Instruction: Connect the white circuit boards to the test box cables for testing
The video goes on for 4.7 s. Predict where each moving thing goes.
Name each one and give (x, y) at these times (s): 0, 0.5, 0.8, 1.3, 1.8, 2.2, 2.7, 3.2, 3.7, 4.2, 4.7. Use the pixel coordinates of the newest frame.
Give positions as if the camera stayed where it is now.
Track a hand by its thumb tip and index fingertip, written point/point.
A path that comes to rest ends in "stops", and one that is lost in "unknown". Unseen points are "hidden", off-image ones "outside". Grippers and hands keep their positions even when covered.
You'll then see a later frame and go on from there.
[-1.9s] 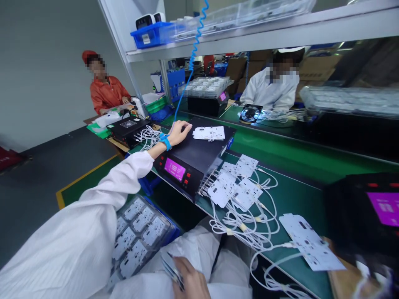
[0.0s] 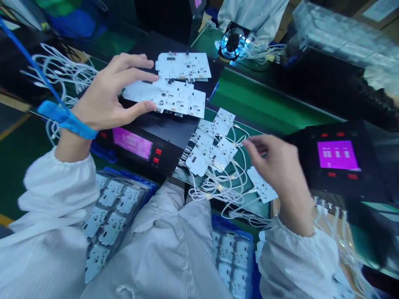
white circuit board: (200, 155) (201, 136) (211, 144) (213, 145) (212, 150) (213, 144) (207, 132) (229, 139) (241, 134) (238, 134) (231, 131)
white circuit board: (223, 154) (223, 154) (223, 154) (223, 154) (223, 154) (223, 154) (234, 150) (248, 144) (255, 142) (254, 136) (243, 135)
left hand: (159, 110)/(161, 81) (226, 173)/(246, 152) (224, 161)/(231, 147) (241, 157)/(233, 146) (245, 157)/(236, 137) (231, 147)/(232, 128) (218, 142)/(227, 132) (237, 153)/(235, 148) (248, 142)/(241, 146) (245, 130)/(243, 134) (235, 128)/(233, 131)
right hand: (246, 141)/(246, 144) (213, 151)/(210, 151) (231, 157)/(227, 168) (264, 169)/(250, 169) (226, 167)/(224, 163) (229, 171)/(225, 156) (223, 151)/(226, 148) (246, 149)/(242, 154) (258, 161)/(253, 162) (247, 157)/(245, 153) (241, 155)/(237, 148)

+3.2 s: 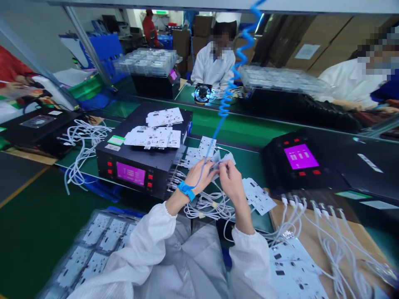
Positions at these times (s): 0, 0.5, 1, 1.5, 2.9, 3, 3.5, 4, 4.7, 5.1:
white circuit board: (213, 159) (219, 154) (216, 154) (212, 153) (197, 133) (197, 130) (197, 130) (209, 144) (218, 143) (227, 145)
white circuit board: (228, 161) (230, 158) (226, 154) (220, 154) hidden hidden hidden hidden hidden hidden
white circuit board: (192, 157) (192, 157) hidden hidden hidden (205, 152) (219, 150) (218, 147) (226, 148) (234, 151)
left hand: (217, 170)/(216, 166) (219, 159)/(217, 163) (214, 150)/(215, 154) (208, 150)/(209, 153) (200, 140)/(202, 141) (199, 138)/(200, 138) (202, 136)/(201, 137) (211, 151)/(211, 151) (216, 155)/(217, 154) (223, 158)/(223, 156)
right hand: (222, 165)/(221, 170) (235, 173)/(233, 175) (226, 171)/(226, 168) (221, 171)/(219, 166) unknown

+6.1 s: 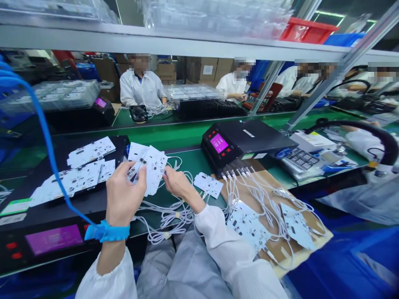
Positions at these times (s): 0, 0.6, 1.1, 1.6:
white circuit board: (147, 166) (141, 154) (144, 147) (152, 154)
white circuit board: (137, 153) (152, 160) (156, 154) (145, 159)
left hand: (143, 167)/(140, 166) (140, 160)/(138, 157) (146, 155)/(147, 151) (156, 163)/(155, 158)
right hand: (161, 175)/(161, 173) (153, 161)/(156, 157) (157, 149)/(162, 159) (152, 157)/(160, 162)

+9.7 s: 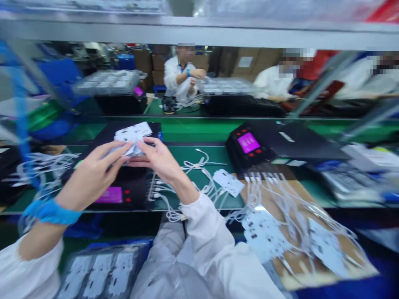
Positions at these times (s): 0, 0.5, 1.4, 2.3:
stack of white circuit boards: (134, 148) (177, 150) (178, 144) (176, 140)
left hand: (128, 161)/(138, 142) (182, 155)/(181, 132) (180, 145)/(177, 139) (177, 142)/(175, 136)
right hand: (135, 141)/(143, 138) (194, 150)/(197, 140) (201, 148)/(208, 146) (196, 147)/(195, 148)

